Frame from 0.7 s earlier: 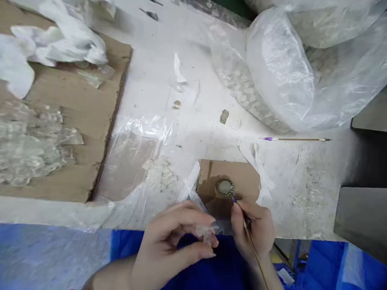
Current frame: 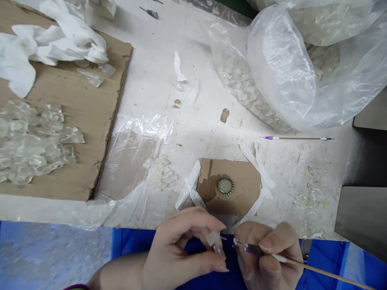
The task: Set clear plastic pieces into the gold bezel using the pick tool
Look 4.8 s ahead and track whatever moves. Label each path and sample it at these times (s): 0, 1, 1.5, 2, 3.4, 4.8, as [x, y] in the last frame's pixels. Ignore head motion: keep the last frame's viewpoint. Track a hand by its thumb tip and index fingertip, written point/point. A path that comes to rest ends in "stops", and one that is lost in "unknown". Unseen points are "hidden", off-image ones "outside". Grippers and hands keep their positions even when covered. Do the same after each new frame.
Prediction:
wooden pick tool with purple and black tips: [284, 260] [280, 270] [296, 259] [265, 243] [260, 242] [261, 244]
clear plastic piece assembly: [216, 243] [219, 251] [218, 248] [225, 259] [227, 261] hidden
left hand: [237, 271]/[234, 230] [236, 289]/[232, 242] [236, 278]/[234, 237] [235, 289]/[244, 244] [234, 284]/[252, 248] [220, 269]/[243, 262]
right hand: [268, 261]/[260, 257] [264, 264]/[250, 263] [290, 261]/[277, 250] [235, 256]/[225, 260] [227, 267]/[232, 275] [227, 268]/[222, 270]

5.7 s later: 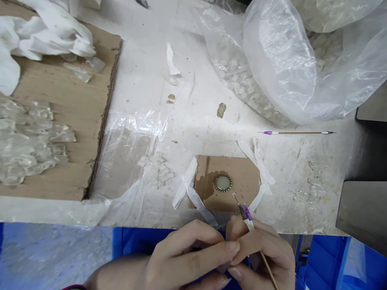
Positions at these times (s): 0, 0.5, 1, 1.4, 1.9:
wooden pick tool with purple and black tips: [255, 237] [252, 231] [251, 227] [249, 226] [242, 224]
left hand: [218, 280]/[246, 247] [225, 270]/[252, 250] [222, 275]/[244, 247] [222, 271]/[243, 249] [229, 282]/[238, 250]
right hand: [224, 266]/[226, 276] [224, 268]/[229, 272] [234, 271]/[232, 278] [228, 270]/[236, 267] [233, 282]/[233, 278]

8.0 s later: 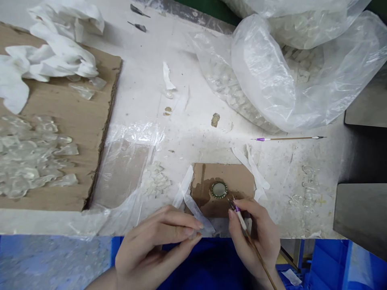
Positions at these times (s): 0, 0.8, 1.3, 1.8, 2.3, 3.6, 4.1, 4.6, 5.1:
wooden pick tool with purple and black tips: [247, 231] [270, 245] [265, 260] [259, 273] hidden [261, 263] [255, 280] [267, 234] [270, 242]
clear plastic piece assembly: [193, 234] [205, 238] [208, 238] [209, 243] [213, 239] [207, 245] [210, 245] [202, 244] [202, 240]
left hand: [198, 231]/[196, 242] [214, 241]/[214, 245] [211, 243]/[204, 243] [209, 251]/[206, 257] [212, 239]/[215, 238] [210, 248]/[210, 246] [209, 258]/[217, 257] [212, 252]/[210, 241] [210, 250]/[207, 239]
right hand: [232, 209]/[229, 207] [249, 239]/[239, 233] [240, 252]/[230, 247] [233, 260]/[221, 257] unknown

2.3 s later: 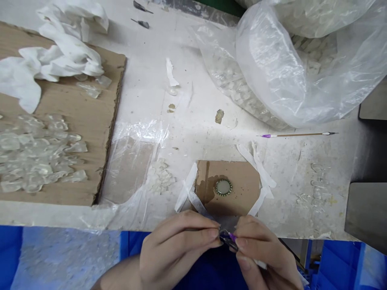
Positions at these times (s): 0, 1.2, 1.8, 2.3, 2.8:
wooden pick tool with purple and black tips: hidden [269, 264] [263, 281] [274, 234] [278, 242]
clear plastic piece assembly: [218, 237] [212, 243] [215, 243] [207, 241] [207, 238]
left hand: [217, 237]/[221, 236] [216, 246]/[215, 244] [215, 256]/[222, 256] [218, 250]/[216, 239] [215, 248]/[212, 237]

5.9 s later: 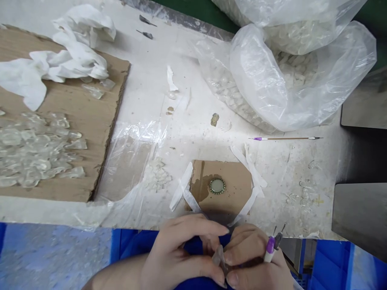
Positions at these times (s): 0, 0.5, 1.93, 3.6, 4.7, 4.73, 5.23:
wooden pick tool with purple and black tips: [267, 260] [279, 214] [270, 246] [248, 235] [238, 223] [238, 223] [258, 245]
clear plastic piece assembly: [220, 258] [208, 241] [202, 229] [206, 236] [198, 225] [198, 225] [202, 237]
left hand: [239, 282]/[233, 247] [218, 258]/[224, 226] [209, 239]/[211, 223] [214, 250]/[218, 228] [203, 232]/[210, 220] [203, 232]/[209, 219] [220, 255]/[217, 229]
right hand: outside [307, 238]/[268, 192] [250, 245]/[230, 241] [231, 222]/[219, 216] [227, 203]/[222, 208] [227, 203]/[223, 208] [237, 238]/[234, 247]

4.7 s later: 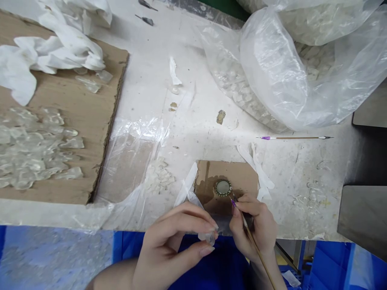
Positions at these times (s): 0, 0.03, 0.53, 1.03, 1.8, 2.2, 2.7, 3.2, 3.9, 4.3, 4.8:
wooden pick tool with purple and black tips: [247, 229] [247, 230] [277, 262] [277, 275] [270, 241] [263, 259] [249, 237] [251, 248] [254, 263] [256, 265] [253, 269]
clear plastic piece assembly: [208, 237] [208, 237] [212, 250] [215, 254] [217, 255] [220, 259] [216, 240] [213, 251] hidden hidden hidden
left hand: [212, 244]/[221, 232] [213, 244]/[221, 231] [232, 270]/[229, 242] [230, 275]/[226, 247] [222, 266]/[229, 238] [224, 279]/[233, 248] [219, 247]/[235, 232] [213, 258]/[235, 240] [206, 269]/[243, 259] [212, 267]/[247, 265] [211, 267]/[234, 268]
right hand: [234, 206]/[230, 213] [234, 207]/[231, 214] [252, 252]/[249, 263] [245, 264]/[250, 267] [241, 235]/[228, 225] [237, 262]/[219, 264] [216, 244]/[216, 252] [211, 243]/[214, 262] [213, 254]/[218, 282] [215, 252]/[215, 278] [217, 250]/[218, 287]

